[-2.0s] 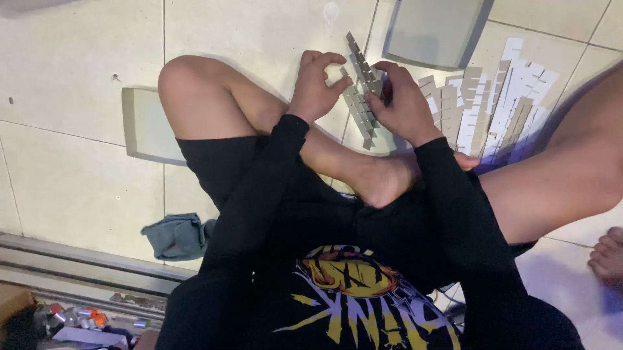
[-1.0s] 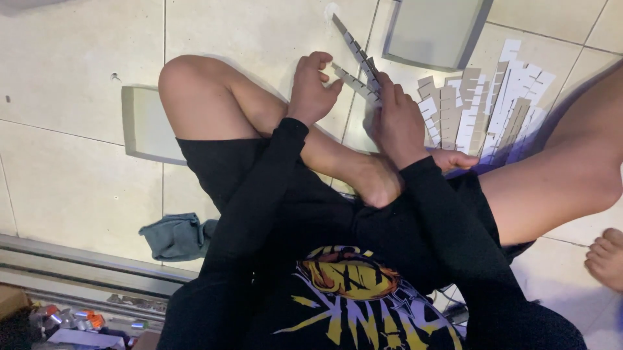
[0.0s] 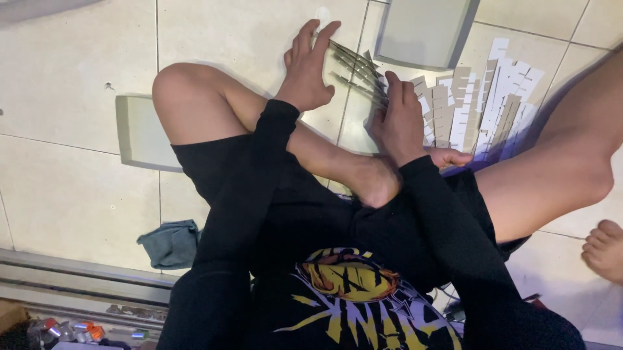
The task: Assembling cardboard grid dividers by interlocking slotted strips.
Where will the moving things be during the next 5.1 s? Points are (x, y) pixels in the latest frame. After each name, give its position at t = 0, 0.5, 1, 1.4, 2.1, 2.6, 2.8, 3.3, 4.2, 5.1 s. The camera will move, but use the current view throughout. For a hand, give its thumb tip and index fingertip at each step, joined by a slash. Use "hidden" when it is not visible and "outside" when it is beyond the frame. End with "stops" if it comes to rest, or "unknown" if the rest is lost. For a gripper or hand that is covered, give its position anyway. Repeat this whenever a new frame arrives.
interlocked cardboard grid: (358, 74) (355, 73) (351, 68) (347, 65) (346, 63) (346, 61) (346, 62) (345, 61) (351, 63) (355, 71)
left hand: (329, 89)/(338, 26) (334, 81)/(331, 21) (320, 86)/(337, 53) (324, 74)/(336, 52) (328, 71)/(335, 55) (328, 71)/(338, 56) (328, 72)/(336, 55) (325, 66)/(326, 45) (324, 83)/(323, 75) (328, 40)/(337, 24)
right hand: (384, 113)/(387, 74) (375, 113)/(383, 71) (385, 70)/(382, 52) (364, 53)/(359, 49) (364, 52)/(366, 51) (359, 77)/(364, 76) (362, 77)/(363, 70) (361, 80)/(365, 79) (369, 102)/(367, 100) (385, 95)/(387, 85)

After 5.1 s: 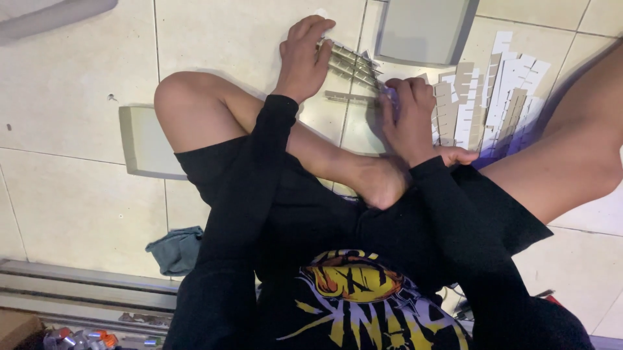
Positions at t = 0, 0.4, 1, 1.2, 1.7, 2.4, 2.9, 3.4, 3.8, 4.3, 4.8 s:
shallow gray box tray: (425, 29) (425, 29) (428, 29) (442, 31) (487, 36) stops
left hand: (325, 42)/(334, 25) (337, 42)/(340, 32) (338, 47)/(339, 29) (339, 47)/(340, 32) (337, 46)/(336, 24) (337, 52)/(333, 25) (333, 55)/(325, 19) (322, 71)/(336, 60) (328, 70)/(336, 66) (326, 72)/(328, 79) (329, 74)/(328, 69)
right hand: (385, 96)/(387, 86) (384, 72)/(382, 71) (413, 61)/(416, 62) (430, 70)/(427, 68) (463, 81)/(470, 51) (382, 118)/(386, 91) (378, 117)/(381, 85) (384, 119)/(393, 80) (392, 115)/(398, 73) (395, 106)/(400, 60) (392, 105)/(397, 60)

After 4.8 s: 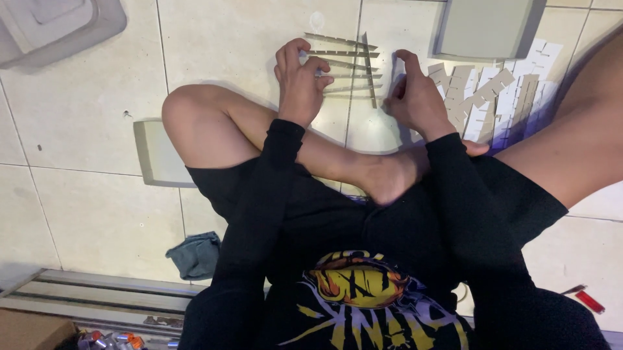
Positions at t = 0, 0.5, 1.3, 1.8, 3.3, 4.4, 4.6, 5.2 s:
interlocked cardboard grid: (346, 66) (332, 65) (325, 65) (342, 69) stops
white slotted cardboard strip: hidden hidden hidden hidden hidden (434, 96) (412, 100) (406, 103)
left hand: (327, 77)/(326, 72) (298, 52)/(310, 45) (293, 49)/(301, 37) (295, 44)/(305, 33) (311, 71)/(311, 60) (316, 94)/(321, 90) (319, 95)/(323, 95) (316, 95)/(322, 97)
right hand: (392, 103)/(395, 57) (347, 65)/(352, 66) (339, 69)/(340, 65) (431, 58)/(426, 49) (434, 99)/(454, 84) (437, 79)/(440, 57) (416, 66)/(408, 66) (403, 81)/(404, 93)

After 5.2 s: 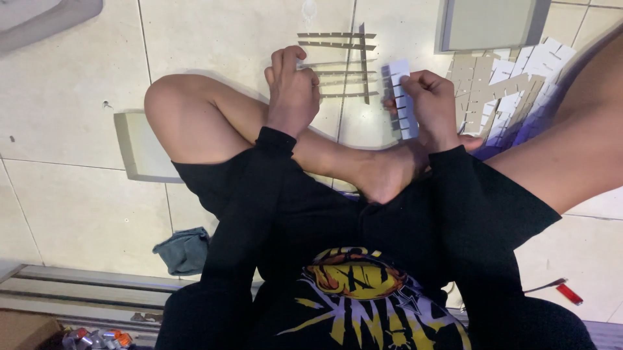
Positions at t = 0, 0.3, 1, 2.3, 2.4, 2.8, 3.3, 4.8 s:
interlocked cardboard grid: (339, 64) (338, 64) (322, 63) (328, 63) (328, 64) (331, 63) (331, 61) (340, 61)
white slotted cardboard strip: (404, 100) (396, 87) (363, 66) (355, 58) (352, 59) (353, 58) (350, 54) (348, 60)
left hand: (311, 89)/(316, 91) (309, 87)/(315, 86) (303, 35)/(302, 27) (309, 50)/(310, 38) (309, 50)/(311, 39) (309, 50)/(311, 38) (311, 52)/(313, 41) (342, 67)/(339, 62)
right hand: (402, 76)/(403, 89) (403, 72)/(401, 84) (367, 52)/(371, 38) (359, 44)/(353, 30) (353, 45)/(349, 43) (355, 68)/(360, 38) (354, 65)/(351, 36) (348, 95)/(353, 75)

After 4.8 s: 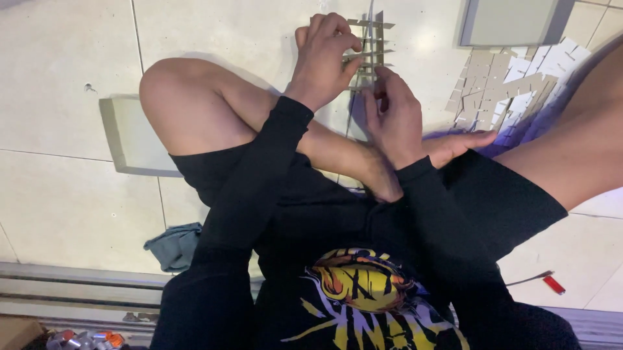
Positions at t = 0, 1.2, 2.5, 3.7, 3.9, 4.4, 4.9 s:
left hand: (359, 59)/(357, 54) (349, 51)/(351, 54) (354, 61)/(354, 64) (364, 89)/(359, 86) (359, 80)/(356, 88) (360, 80)/(357, 90) (329, 25)/(325, 3)
right hand: (369, 91)/(375, 70) (374, 96)/(372, 73) (378, 102)/(376, 78) (375, 97)/(379, 76) (376, 96)/(379, 78) (373, 100)/(377, 80) (390, 98)/(399, 85)

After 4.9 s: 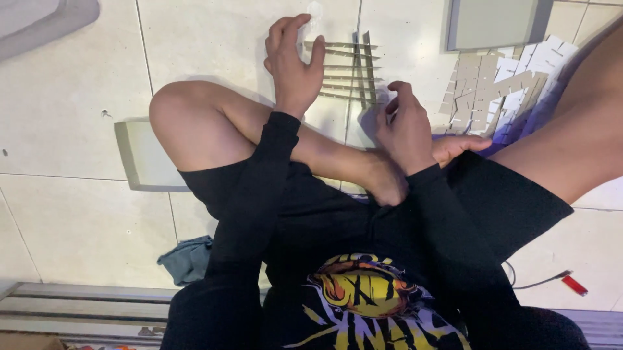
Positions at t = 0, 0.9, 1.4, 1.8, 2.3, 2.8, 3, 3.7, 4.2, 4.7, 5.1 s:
interlocked cardboard grid: (345, 70) (345, 65) (343, 67) (347, 66) (341, 65) (338, 57) stops
gray-brown slotted cardboard strip: hidden hidden (512, 83) (514, 73) (362, 68) (352, 57) stops
left hand: (318, 40)/(313, 20) (319, 45)/(317, 24) (319, 44)/(313, 27) (316, 42)/(311, 27) (320, 51)/(313, 28) (322, 43)/(319, 27) (321, 41)/(321, 26) (321, 44)/(323, 30) stops
right hand: (381, 102)/(389, 89) (445, 100)/(446, 91) (471, 95)/(484, 102) (507, 82)/(506, 111) (369, 75)/(369, 75) (355, 66)/(357, 83) (354, 66)/(355, 81) (356, 64)/(357, 79) (349, 70)/(355, 79) (353, 70)/(355, 73) (353, 70)/(357, 66)

